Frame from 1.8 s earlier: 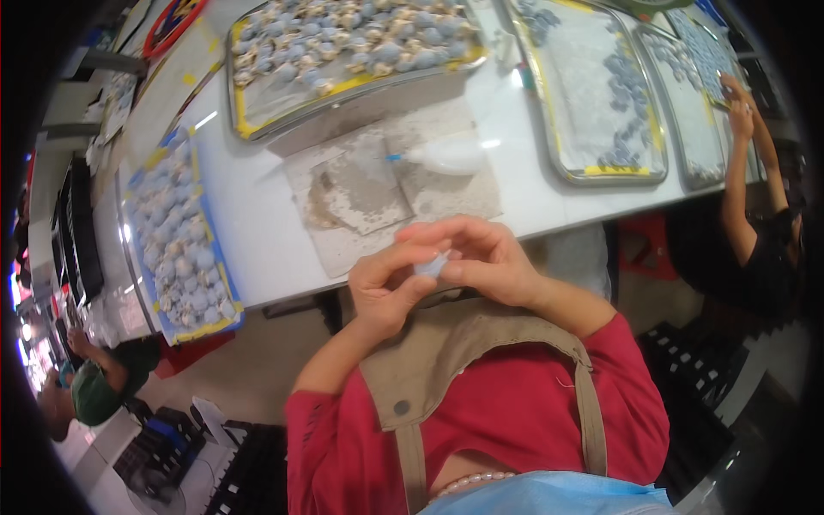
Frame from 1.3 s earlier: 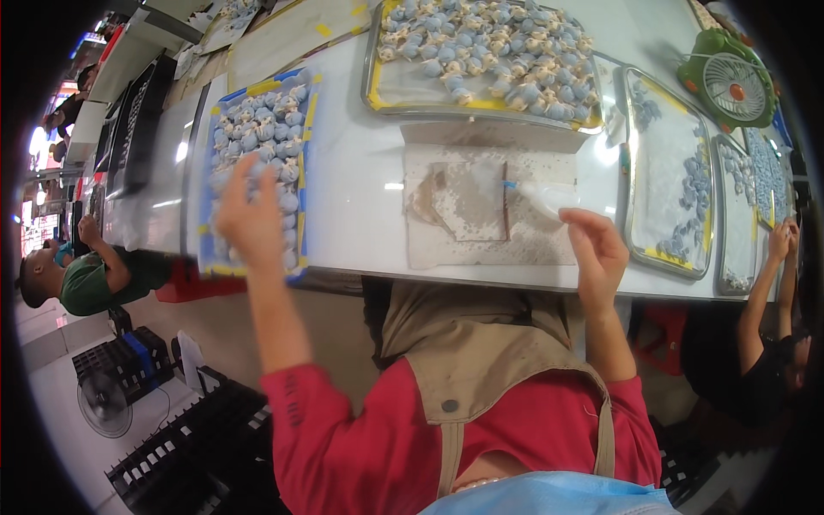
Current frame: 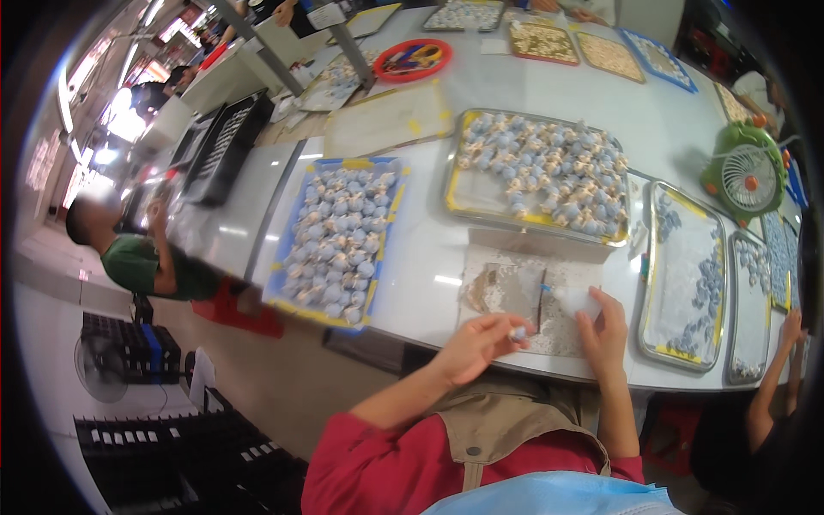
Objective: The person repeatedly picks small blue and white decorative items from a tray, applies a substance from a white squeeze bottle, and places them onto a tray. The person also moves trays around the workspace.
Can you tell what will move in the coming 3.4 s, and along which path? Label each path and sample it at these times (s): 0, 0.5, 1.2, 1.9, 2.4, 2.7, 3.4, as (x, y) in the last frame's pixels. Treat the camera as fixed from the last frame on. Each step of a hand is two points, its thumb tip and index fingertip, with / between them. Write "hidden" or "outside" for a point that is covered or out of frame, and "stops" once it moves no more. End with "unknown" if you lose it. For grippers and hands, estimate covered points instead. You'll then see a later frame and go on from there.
white squeeze bottle with blue nozzle: (575, 300) (594, 335) (594, 362) (598, 363) (595, 360) (606, 345) (587, 299)
small blue and cream figurine: (518, 335) (530, 338) (531, 346) (531, 346) (532, 347) (528, 345) (540, 357)
left hand: (513, 329)/(525, 318) (534, 345)/(538, 318) (536, 360)/(541, 331) (535, 359)/(539, 335) (534, 357)/(539, 335) (530, 352)/(534, 333) (539, 367)/(547, 347)
right hand: (583, 314)/(595, 292) (591, 345)/(600, 330) (578, 367)/(598, 355) (580, 367)/(601, 355) (578, 363)/(598, 353) (597, 344)/(612, 333) (713, 309)/(719, 302)

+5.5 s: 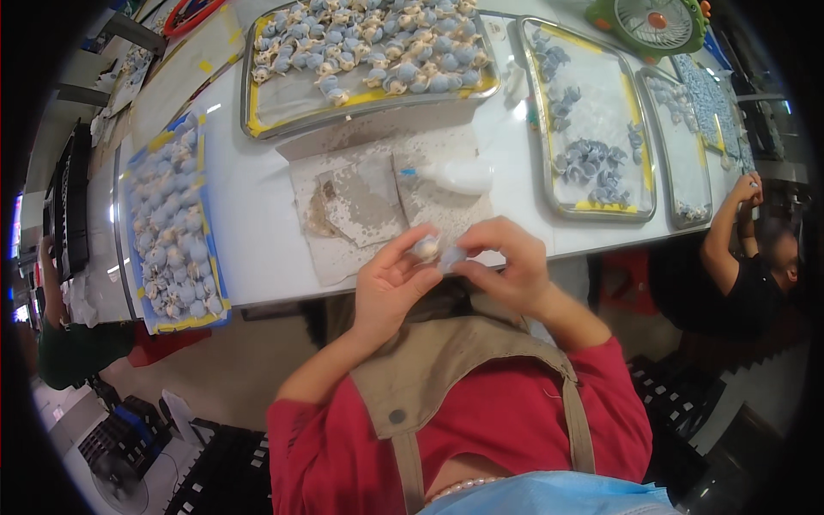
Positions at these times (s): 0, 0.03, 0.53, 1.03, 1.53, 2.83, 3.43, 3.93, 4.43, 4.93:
white squeeze bottle with blue nozzle: (460, 176) (460, 176) (460, 176) (460, 176) (460, 176) (460, 176) (460, 176) (460, 176) (462, 185) (502, 265)
small blue and cream figurine: (425, 247) (424, 248) (418, 260) (422, 261) (430, 272) (428, 277) (153, 203) hidden hidden hidden
small blue and cream figurine: hidden hidden hidden hidden hidden hidden hidden hidden (378, 238) (403, 264)
small blue cap piece: (452, 257) (447, 260) (423, 255) (426, 257) (434, 271) (430, 276) hidden hidden hidden hidden
left hand: (433, 272)/(429, 229) (433, 274)/(428, 230) (427, 274)/(423, 235) (429, 276)/(423, 241) (432, 285)/(430, 252) (428, 289)/(429, 263) (164, 191)/(157, 184) (270, 76)/(268, 62) (386, 251)/(384, 217) (413, 279)/(405, 244)
right hand: (464, 263)/(466, 242) (459, 266)/(461, 245) (444, 273)/(441, 258) (447, 277)/(443, 262) (447, 273)/(441, 235) (440, 279)/(413, 246) (483, 215)/(475, 200) (495, 216)/(487, 204) (467, 200)/(476, 174) (490, 273)/(512, 244)

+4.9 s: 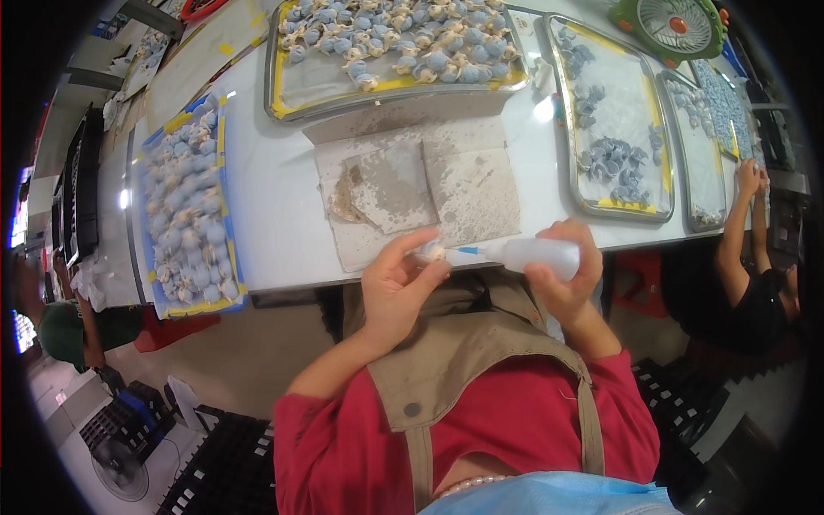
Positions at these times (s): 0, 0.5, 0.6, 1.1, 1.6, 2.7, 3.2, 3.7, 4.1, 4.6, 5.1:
white squeeze bottle with blue nozzle: (536, 256) (520, 268) (520, 265) (527, 257) (529, 224) (479, 170) stops
small blue and cream figurine: (431, 251) (430, 255) (431, 256) (435, 253) (423, 249) (454, 242) (443, 247) (448, 257) (453, 262) (451, 258) (459, 264)
small blue cap piece: hidden hidden hidden hidden hidden (541, 177) (450, 244) (452, 255) (457, 261) (454, 257) (461, 262)
left hand: (442, 267)/(434, 232) (444, 272)/(437, 236) (444, 271)/(437, 235) (442, 268)/(434, 235) (427, 263)/(419, 232) (448, 255)/(449, 225) (444, 258)/(446, 223) (454, 269)/(448, 238) (455, 273)/(452, 238) (455, 272)/(452, 236) (455, 278)/(460, 245)
right hand: (521, 264)/(544, 236) (497, 277)/(526, 249) (500, 274)/(527, 247) (504, 262)/(529, 241) (517, 222)/(531, 205) (539, 191)/(553, 171) (462, 265)/(468, 246) (475, 270)/(478, 262) (473, 269)/(479, 254) (472, 270)/(478, 258) (469, 282)/(445, 234)

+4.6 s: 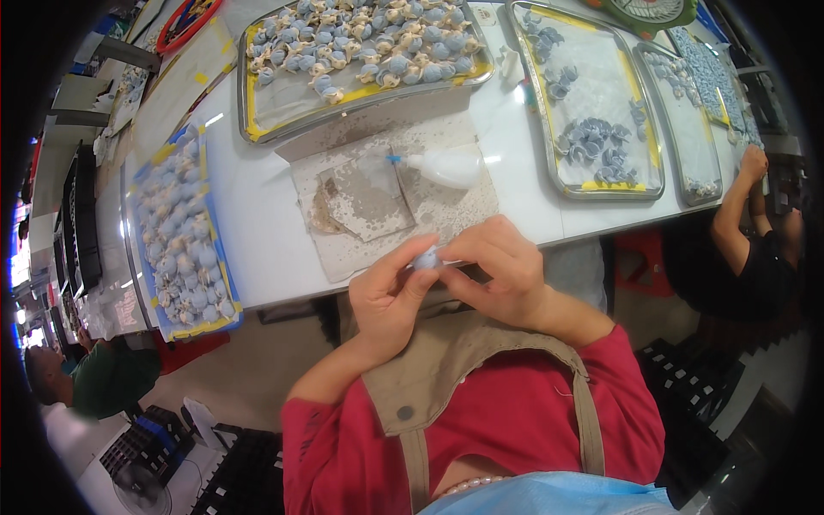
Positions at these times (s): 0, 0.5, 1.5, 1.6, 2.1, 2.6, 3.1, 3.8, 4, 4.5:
small blue and cream figurine: (426, 260) (434, 264) (427, 266) (429, 266) (428, 266) (432, 281) (429, 274) (428, 273) (433, 273) hidden
small blue cap piece: (429, 259) (435, 263) (429, 266) (430, 266) (429, 264) (433, 281) (431, 274) (430, 273) (434, 273) hidden
left hand: (432, 273)/(426, 238) (431, 279)/(434, 246) (433, 274)/(426, 235) (432, 275)/(425, 236) (434, 282)/(427, 238) (433, 296)/(434, 263) (430, 296)/(431, 258) (428, 293)/(435, 260) (435, 289)/(440, 257) (224, 201)/(208, 186)
right hand: (449, 269)/(451, 257) (443, 283)/(417, 237) (450, 268)/(440, 250) (454, 265)/(440, 249) (446, 271)/(446, 237) (440, 293)/(419, 254) (440, 287)/(420, 245) (446, 283)/(423, 247) (449, 276)/(426, 244) (452, 236)/(437, 198)

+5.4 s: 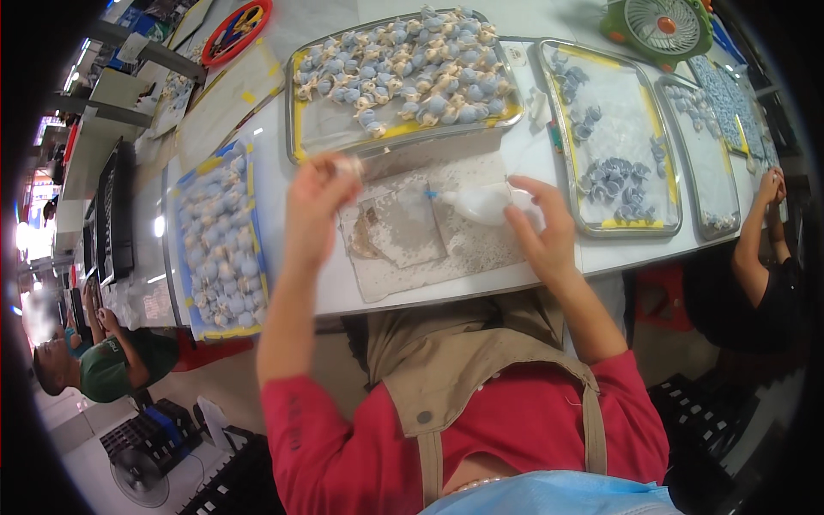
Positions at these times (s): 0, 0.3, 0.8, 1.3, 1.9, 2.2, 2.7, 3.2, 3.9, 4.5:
white squeeze bottle with blue nozzle: (484, 205) (480, 209) (538, 273) (521, 290) (527, 283) (520, 286) (529, 279) (533, 259) (488, 192) (488, 192)
small blue and cream figurine: (348, 167) (434, 274) (444, 272) (444, 283) (447, 281) (445, 283) (448, 279) (441, 277) (451, 280) (455, 270)
left hand: (351, 172)/(345, 155) (423, 280)/(435, 253) (456, 287)/(447, 254) (459, 296)/(453, 266) (458, 295)/(450, 263) (460, 295)/(451, 264) (454, 291)/(450, 262) (442, 286)/(441, 261) (456, 294)/(450, 263) (466, 295)/(459, 254)
right hand: (514, 212)/(520, 184) (490, 228)/(500, 199) (531, 282)/(546, 255) (500, 301)/(527, 272) (509, 291)/(532, 269) (501, 294)/(524, 270) (509, 288)/(531, 267) (523, 256)/(538, 240) (584, 145)/(576, 132) (492, 277)/(485, 259)

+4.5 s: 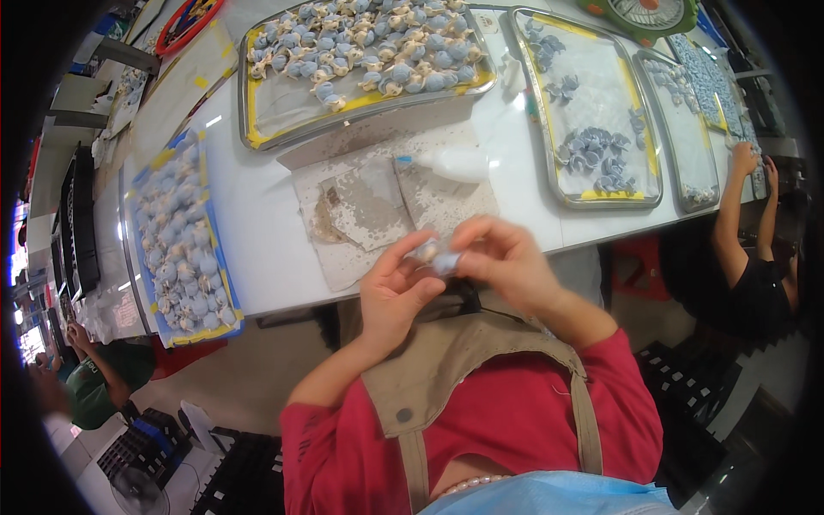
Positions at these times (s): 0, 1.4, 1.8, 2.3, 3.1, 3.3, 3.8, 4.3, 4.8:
white squeeze bottle with blue nozzle: (455, 165) (455, 165) (455, 165) (455, 165) (455, 165) (455, 165) (455, 165) (454, 178) (502, 276)
small blue and cream figurine: (425, 252) (427, 270) (445, 282) (446, 291) (188, 231) hidden hidden hidden hidden
small blue and cream figurine: hidden hidden hidden hidden hidden hidden (298, 65) (392, 245) (418, 259)
small blue cap piece: (445, 263) (430, 268) (445, 281) (447, 291) (188, 231) hidden hidden hidden hidden
left hand: (439, 279)/(428, 234) (435, 284)/(428, 251) (444, 300)/(446, 262) (446, 304)/(450, 276) (202, 228)/(187, 219) (203, 176)/(198, 166) (292, 72)/(296, 53) (391, 254)/(382, 221) (432, 273)/(420, 240)
right hand: (466, 258)/(457, 238) (455, 279)/(448, 266) (453, 296)/(425, 249) (452, 302)/(427, 265) (478, 201)/(472, 186) (482, 182)/(480, 170) (481, 174)/(481, 161) (466, 196)/(474, 165) (504, 271)/(524, 239)

